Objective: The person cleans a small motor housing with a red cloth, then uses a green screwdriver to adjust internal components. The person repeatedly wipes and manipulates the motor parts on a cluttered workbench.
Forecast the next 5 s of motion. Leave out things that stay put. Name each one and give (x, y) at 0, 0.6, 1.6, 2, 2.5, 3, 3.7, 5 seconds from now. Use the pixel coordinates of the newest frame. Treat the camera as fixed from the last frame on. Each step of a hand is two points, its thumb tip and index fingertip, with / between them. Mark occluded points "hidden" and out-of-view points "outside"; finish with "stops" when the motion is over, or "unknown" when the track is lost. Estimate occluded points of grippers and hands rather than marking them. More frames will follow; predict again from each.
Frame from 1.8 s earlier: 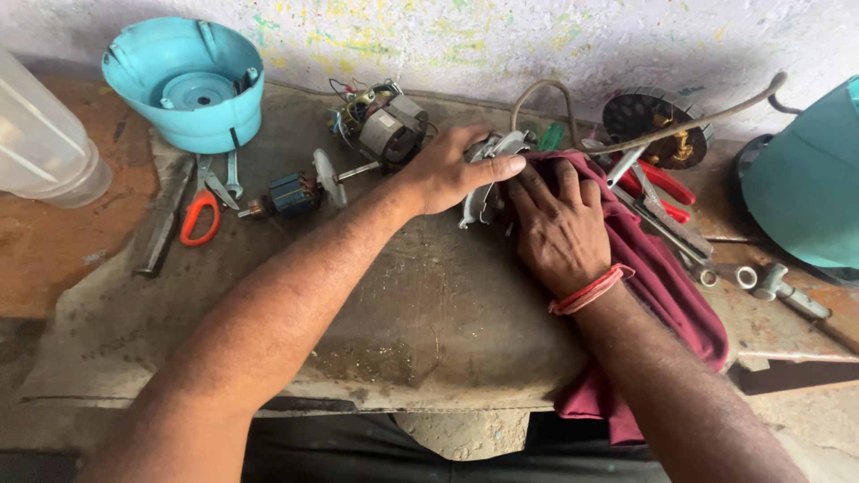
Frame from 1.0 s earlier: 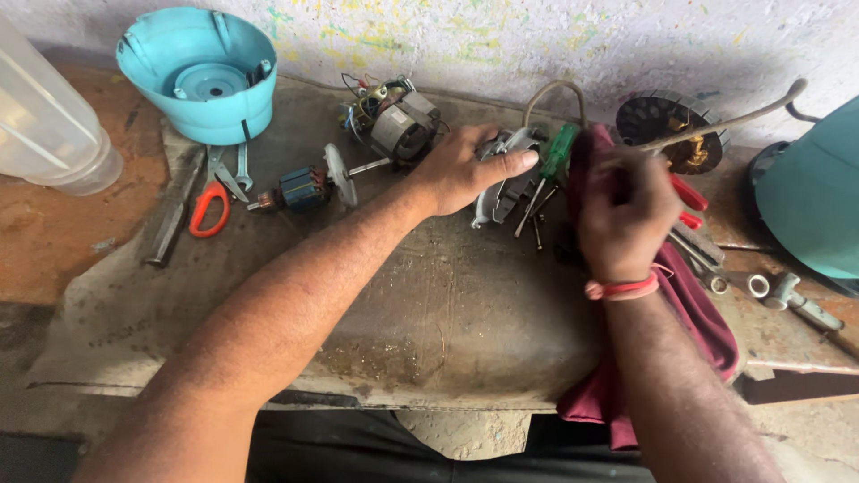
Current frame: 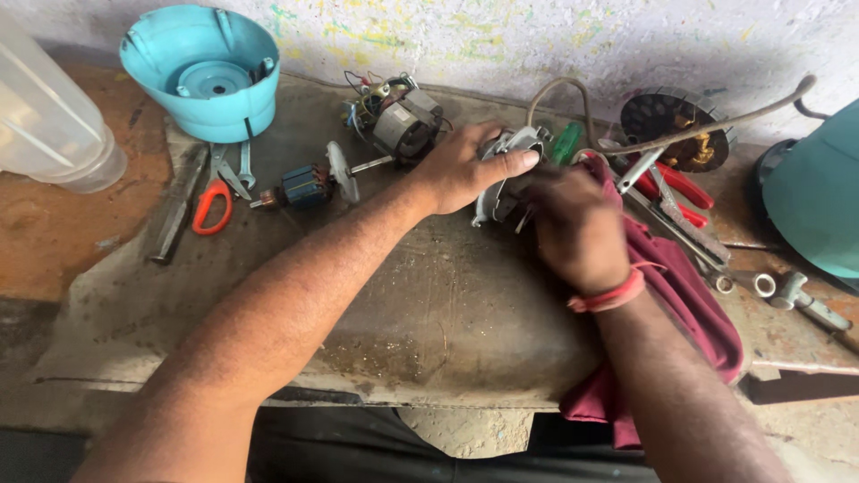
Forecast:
left hand: (531, 163)/(526, 152) (524, 164)/(528, 154) (518, 165)/(521, 142) (515, 170)/(524, 148) (525, 170)/(530, 155) (524, 169)/(531, 152) (524, 160)/(528, 152) (521, 184)/(525, 148)
right hand: (544, 206)/(527, 187) (533, 236)/(520, 212) (555, 189)/(555, 167) (521, 219)/(501, 174) (520, 227)/(489, 201) (512, 227)/(497, 204) (523, 221)/(507, 182) (531, 198)/(521, 168)

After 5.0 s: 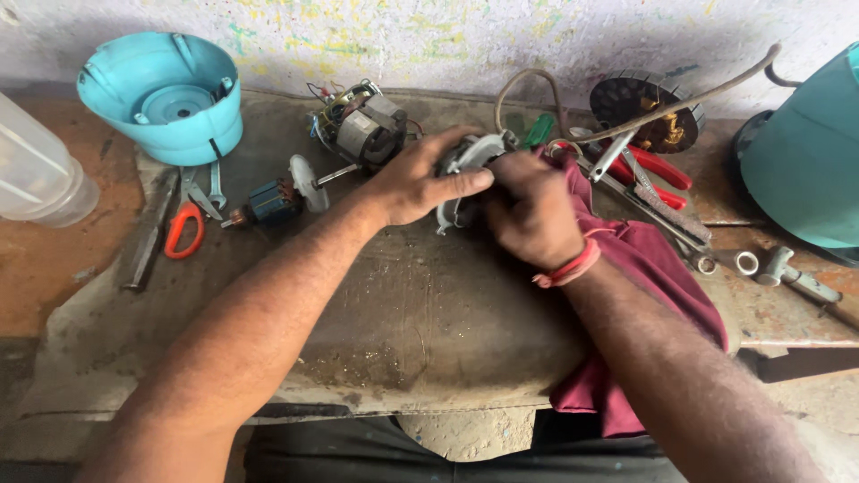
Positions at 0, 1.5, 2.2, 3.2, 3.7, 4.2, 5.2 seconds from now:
left hand: (481, 185)/(489, 147) (485, 171)/(487, 149) (475, 168)/(491, 147) (471, 163)/(484, 138) (469, 160)/(483, 147) (476, 160)/(481, 129) (482, 191)/(457, 124)
right hand: (497, 197)/(482, 168) (495, 242)/(475, 219) (487, 232)/(452, 203) (482, 238)/(459, 204) (489, 235)/(459, 201) (483, 231)/(474, 210) (499, 218)/(481, 192)

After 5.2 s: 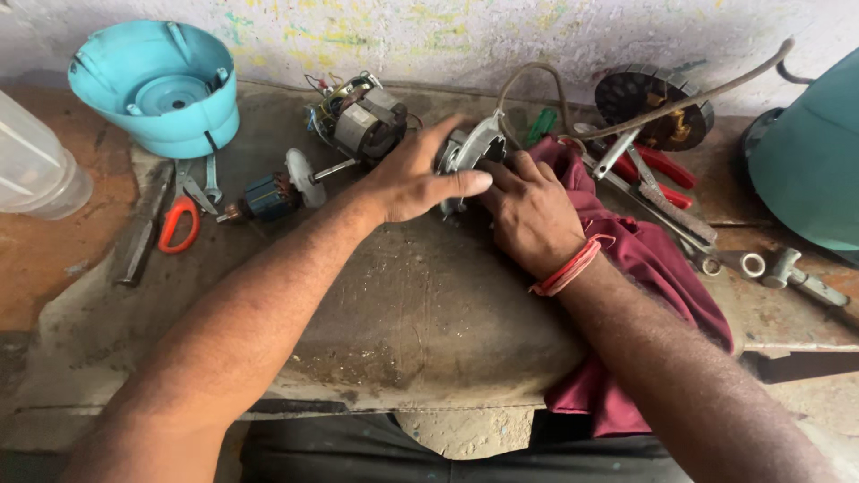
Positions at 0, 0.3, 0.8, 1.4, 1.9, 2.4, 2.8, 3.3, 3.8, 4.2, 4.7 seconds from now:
grey metal motor housing: (471, 161) (469, 162) (473, 162) (472, 171) (474, 191) (467, 193) (467, 188) (473, 192) (465, 197) stops
dark red cloth: (631, 282) (625, 278) (630, 280) (607, 278) (615, 280) (632, 281) (626, 290) (639, 281) (632, 292) (626, 290) (623, 284)
left hand: (482, 184)/(458, 116) (471, 189)/(477, 135) (480, 190)/(480, 131) (459, 226)/(497, 115) (471, 260)/(518, 138) (467, 238)/(469, 125) (453, 222)/(469, 128) (490, 228)/(458, 145) (476, 231)/(455, 157) (476, 230)/(460, 157) (483, 235)/(460, 157)
right hand: (499, 212)/(481, 185) (478, 215)/(470, 203) (486, 213)/(473, 202) (599, 122)/(599, 117) (552, 154)/(559, 133) (483, 185)/(472, 166) (476, 215)/(472, 205) (535, 169)/(539, 169) (488, 159)/(491, 159) (474, 177)/(476, 166) (477, 157)/(495, 159)

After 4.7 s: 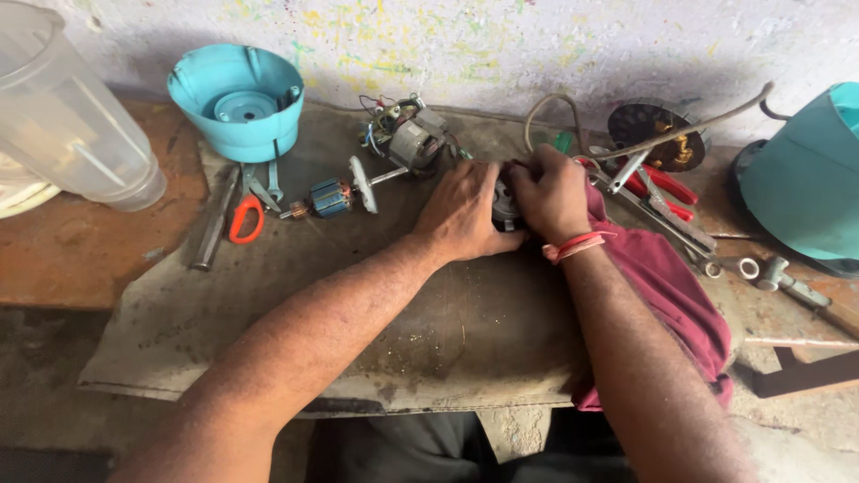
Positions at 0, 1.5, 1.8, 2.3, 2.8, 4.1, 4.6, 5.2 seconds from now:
dark red cloth: (644, 284) (645, 269) (638, 300) (650, 275) (658, 285) (653, 296) stops
left hand: (518, 236)/(500, 166) (499, 239)/(498, 131) (510, 237)/(495, 133) (510, 234)/(510, 160) (512, 235)/(511, 170) stops
right hand: (511, 168)/(528, 170) (513, 196)/(500, 173) (539, 205)/(523, 192) (533, 197)/(518, 174) (545, 242)/(532, 224) (542, 236)/(529, 220) (540, 211)/(520, 192) (563, 236)/(552, 227)

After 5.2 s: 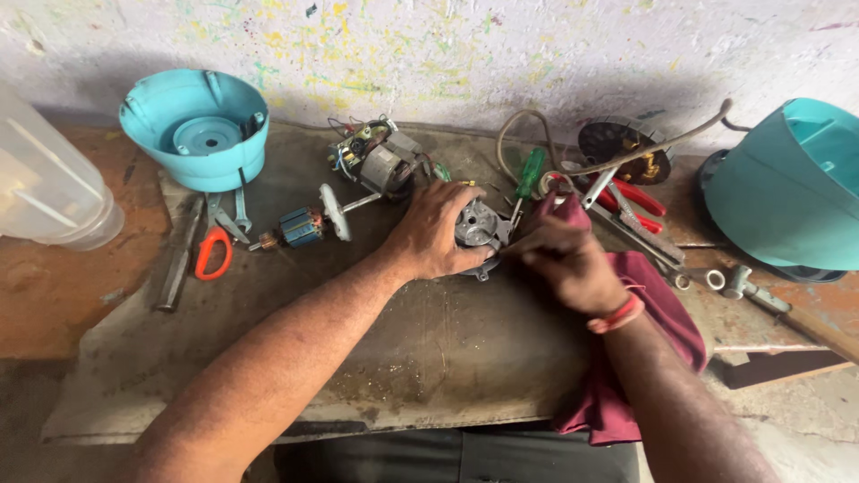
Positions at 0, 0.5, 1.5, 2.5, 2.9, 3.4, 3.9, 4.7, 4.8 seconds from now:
dark red cloth: (624, 309) (599, 304) (642, 297) (619, 314) stops
left hand: (485, 253)/(478, 190) (528, 228)/(519, 162) (569, 187)/(542, 168) (490, 195)/(496, 167) (487, 196)/(495, 172) stops
right hand: (534, 250)/(523, 241) (594, 214)/(601, 185) (728, 181)/(694, 165) (514, 256)/(507, 238) (517, 258)/(505, 238) (526, 276)/(504, 244) (524, 268)/(505, 232) (524, 280)/(504, 244) (521, 258)/(499, 223)

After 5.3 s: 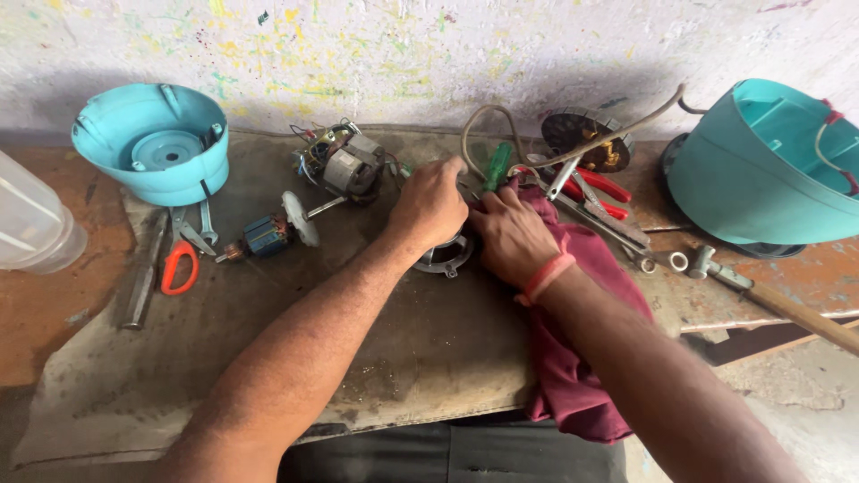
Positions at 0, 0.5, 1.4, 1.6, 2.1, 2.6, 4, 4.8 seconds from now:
left hand: (451, 190)/(460, 163) (452, 192)/(460, 168) (468, 195)/(472, 171) (457, 255)/(471, 186) (466, 238)/(450, 193) (453, 203)/(445, 196) (442, 199)/(440, 194) (441, 200)/(442, 195)
right hand: (489, 242)/(464, 213) (495, 265)/(473, 236) (526, 278)/(508, 265) (570, 236)/(564, 243) (528, 239)/(527, 224) (493, 272)/(479, 246) (520, 222)/(522, 221) (476, 273)/(466, 257)

